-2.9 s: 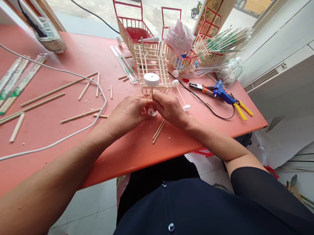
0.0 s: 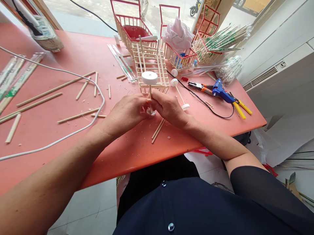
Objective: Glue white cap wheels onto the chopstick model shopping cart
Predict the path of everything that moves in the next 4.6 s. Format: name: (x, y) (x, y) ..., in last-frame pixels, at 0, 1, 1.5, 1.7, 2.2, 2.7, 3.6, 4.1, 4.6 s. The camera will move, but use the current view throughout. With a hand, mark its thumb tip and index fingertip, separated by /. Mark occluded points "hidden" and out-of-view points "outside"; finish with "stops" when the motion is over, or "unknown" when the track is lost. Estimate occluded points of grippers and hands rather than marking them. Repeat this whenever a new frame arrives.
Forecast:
chopstick axle with two white cap wheels: (150, 93) (150, 93) (150, 94) (150, 94) (150, 94) (150, 94) (160, 86) (159, 87) (157, 89)
left hand: (150, 114)/(152, 113) (152, 114)/(153, 113) (151, 114)/(152, 113) (151, 114)/(153, 113) (151, 114)/(153, 113) (150, 114)/(154, 113) (160, 111)/(157, 105) (160, 109)/(157, 105) (152, 111)/(151, 109)
right hand: (144, 98)/(153, 106) (146, 98)/(154, 106) (145, 98)/(152, 106) (145, 98)/(152, 106) (144, 99)/(153, 107) (146, 97)/(151, 106) (153, 90)/(158, 99) (152, 92)/(158, 102) (149, 93)/(155, 103)

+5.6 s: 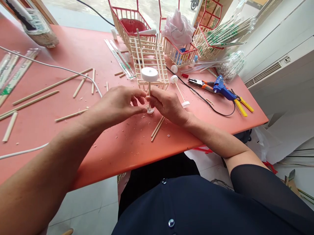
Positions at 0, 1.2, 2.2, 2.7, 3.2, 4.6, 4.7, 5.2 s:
blue hot glue gun: (222, 89) hidden (227, 86) (197, 92) (177, 101) (173, 102) (173, 102) (172, 99)
left hand: (148, 111)/(148, 106) (150, 95)/(150, 92) (150, 94)/(149, 93) (150, 93)/(148, 92) stops
right hand: (144, 95)/(151, 104) (179, 69)/(181, 70) (225, 93)/(226, 85) (194, 102)/(194, 105) (174, 109)/(172, 109) (169, 111)/(165, 105) (170, 111)/(165, 106) (170, 108)/(167, 104)

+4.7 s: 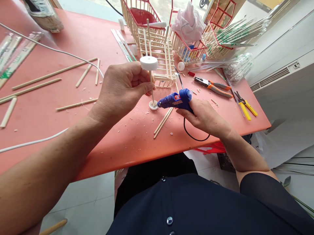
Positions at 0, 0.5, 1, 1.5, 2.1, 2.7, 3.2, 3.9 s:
blue hot glue gun: (178, 100) (177, 97) (178, 98) (178, 94) (172, 79) (166, 75) (169, 80) (172, 108)
right hand: (175, 109)/(170, 103) (175, 106)/(171, 101) (176, 107)/(173, 105) (175, 102)/(175, 102) (168, 90)/(179, 95) (167, 88)/(178, 87) (171, 92)/(182, 92) (172, 113)/(176, 113)

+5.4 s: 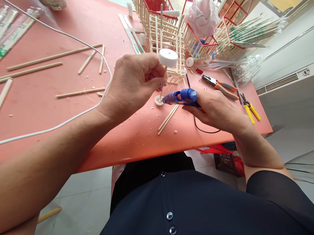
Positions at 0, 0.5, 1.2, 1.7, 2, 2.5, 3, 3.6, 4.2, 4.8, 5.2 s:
blue hot glue gun: (183, 97) (186, 88) (186, 86) (187, 86) (187, 86) (186, 86) (185, 88) (181, 78) (175, 72) (177, 70) (186, 87)
left hand: (172, 81)/(163, 84) (170, 81)/(162, 85) (171, 80)/(163, 84) (165, 83)/(163, 85) (162, 84)/(162, 85) (166, 84)/(162, 84) (172, 83)/(163, 84) (169, 83)/(163, 85) (168, 81)/(163, 84) (168, 83)/(162, 83) (165, 80)/(163, 83)
right hand: (180, 104)/(179, 101) (181, 98)/(183, 98) (183, 97)/(188, 98) (183, 97)/(193, 100) (183, 97)/(194, 99) (180, 96)/(192, 100) (180, 99)/(191, 101) (177, 89)/(193, 90) (170, 85)/(187, 86) (174, 82)/(191, 83) (184, 98)/(188, 99)

